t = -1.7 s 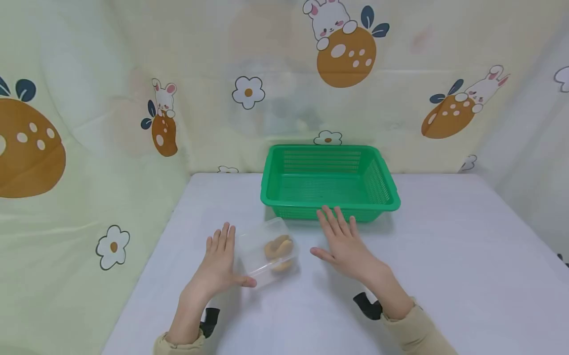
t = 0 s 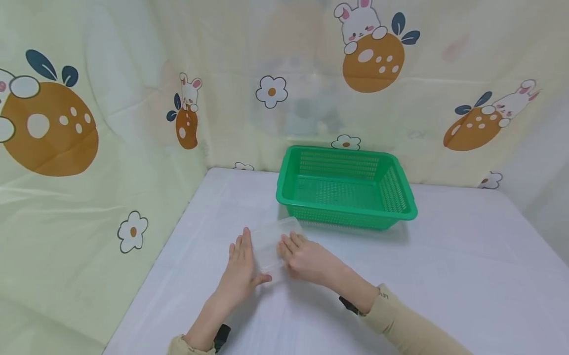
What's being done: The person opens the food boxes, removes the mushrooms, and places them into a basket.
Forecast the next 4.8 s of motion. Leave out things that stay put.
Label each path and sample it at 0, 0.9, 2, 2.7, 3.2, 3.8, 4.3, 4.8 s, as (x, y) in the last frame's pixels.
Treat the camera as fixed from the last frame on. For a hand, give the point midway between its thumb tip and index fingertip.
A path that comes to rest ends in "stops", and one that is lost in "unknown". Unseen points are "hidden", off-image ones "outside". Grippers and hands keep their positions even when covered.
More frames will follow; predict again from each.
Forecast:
left hand: (269, 253) (270, 250) (274, 273) unknown
right hand: (293, 251) (290, 238) (293, 192) (300, 210) (303, 242) (302, 255) (297, 258) (300, 260)

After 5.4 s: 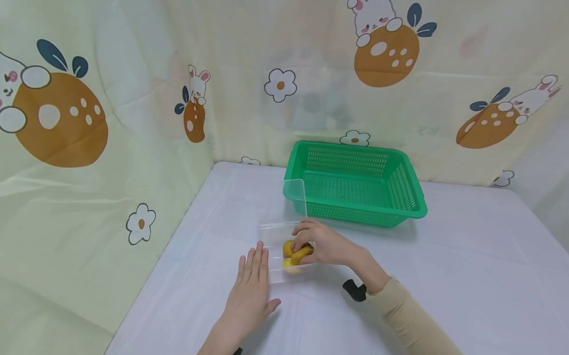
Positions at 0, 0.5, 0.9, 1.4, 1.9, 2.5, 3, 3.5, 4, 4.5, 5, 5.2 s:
yellow mushroom: (298, 257) (294, 254) (302, 236) (339, 180) (350, 172) (350, 183) (353, 191) (357, 199) (362, 204) stops
right hand: (306, 256) (307, 250) (317, 232) (353, 180) (361, 170) (358, 179) (361, 183) (361, 189) (362, 187) (355, 188) (311, 228) (302, 243)

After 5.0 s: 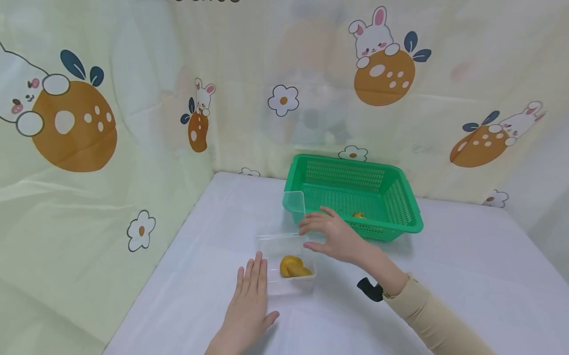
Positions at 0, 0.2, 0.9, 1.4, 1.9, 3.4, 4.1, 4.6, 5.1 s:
yellow mushroom: (294, 267) (294, 267) (292, 266) (290, 266) (291, 263) (317, 208) (372, 190) (376, 204) (375, 214)
right hand: (311, 238) (302, 253) (301, 264) (304, 268) (305, 265) (333, 209) (385, 192) (388, 203) (386, 208)

